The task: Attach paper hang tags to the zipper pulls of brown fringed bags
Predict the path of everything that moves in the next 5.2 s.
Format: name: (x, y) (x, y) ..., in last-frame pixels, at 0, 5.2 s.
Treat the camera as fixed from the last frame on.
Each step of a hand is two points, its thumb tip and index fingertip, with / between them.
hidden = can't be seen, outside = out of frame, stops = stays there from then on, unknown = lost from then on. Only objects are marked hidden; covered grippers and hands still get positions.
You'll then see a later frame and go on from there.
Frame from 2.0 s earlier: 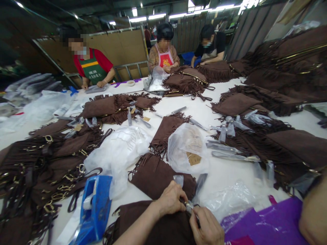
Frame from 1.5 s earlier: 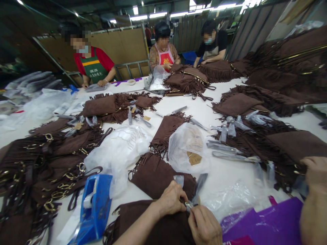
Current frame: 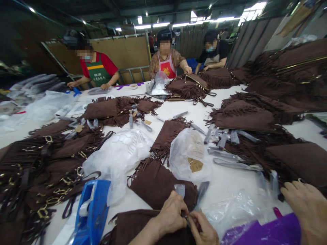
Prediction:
brown fringed bag: (146, 230) (132, 231)
left hand: (186, 223)/(189, 218) outside

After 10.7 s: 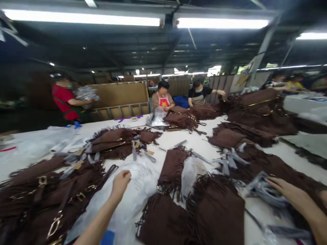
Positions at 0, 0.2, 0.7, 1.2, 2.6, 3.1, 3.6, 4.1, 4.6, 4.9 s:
brown fringed bag: (217, 212) (217, 212) (222, 224) (169, 240) hidden hidden outside outside outside outside
brown paper hang tag: hidden hidden hidden hidden (203, 195) (206, 196) (218, 224) (216, 226) (217, 222) (223, 240)
left hand: (133, 174)/(134, 173) (187, 207)/(193, 207) (219, 216)/(214, 213) (175, 238)/(166, 222) unknown
right hand: (269, 190)/(263, 188) (289, 196)/(270, 188) (304, 205)/(284, 195) (301, 208)/(282, 196) (208, 203)/(203, 186) (207, 194)/(203, 193) (219, 211)/(215, 212) (217, 213)/(213, 213) (218, 211)/(216, 211) (220, 227)/(219, 230)

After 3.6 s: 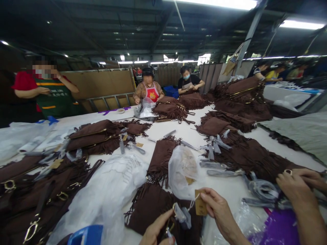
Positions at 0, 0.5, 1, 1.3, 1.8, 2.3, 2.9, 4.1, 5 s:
brown fringed bag: (176, 231) (182, 242) (179, 244) outside outside outside outside outside outside
brown paper hang tag: (201, 203) (198, 206) (199, 203) (204, 217) hidden hidden hidden hidden hidden
left hand: (173, 234)/(173, 212) (186, 211)/(190, 213) (184, 210)/(187, 212) (177, 202)/(178, 211) (178, 209)/(176, 219) (176, 208)/(173, 219) (186, 234)/(183, 223) (178, 230)/(179, 226) (176, 229)/(180, 226)
right hand: (202, 192)/(199, 193) (199, 195)/(196, 196) (200, 193)/(199, 193) (202, 206)/(201, 208) (179, 216)/(175, 215) (176, 213)/(175, 218) (197, 199)/(196, 201) (197, 213)/(192, 214) (189, 236)/(186, 241)

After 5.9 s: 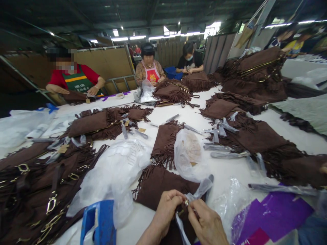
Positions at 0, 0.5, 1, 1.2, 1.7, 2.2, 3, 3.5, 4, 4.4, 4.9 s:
brown fringed bag: (179, 230) (181, 232) (181, 235) (181, 235) (176, 240) (180, 238) (181, 239) (179, 240) (180, 240) (179, 239) (174, 242)
brown paper hang tag: hidden hidden hidden hidden hidden hidden hidden hidden hidden (209, 233) (192, 231)
left hand: (182, 201)/(187, 202) (187, 199)/(186, 205) (192, 205)/(188, 206) (190, 205)/(187, 206) (178, 192)/(179, 199) (189, 205)/(190, 208) (188, 201)/(188, 205) (182, 202)/(183, 201) (183, 199)/(181, 199) (188, 203)/(183, 203) (184, 207)/(181, 210)
right hand: (191, 208)/(190, 216) (193, 211)/(192, 218) (196, 213)/(193, 221) (196, 215)/(193, 221) (190, 206)/(186, 209) (191, 193)/(191, 200) (189, 198)/(188, 201) (199, 208)/(195, 207) (201, 217)/(197, 215) (206, 221)/(208, 229) (192, 220)/(191, 228)

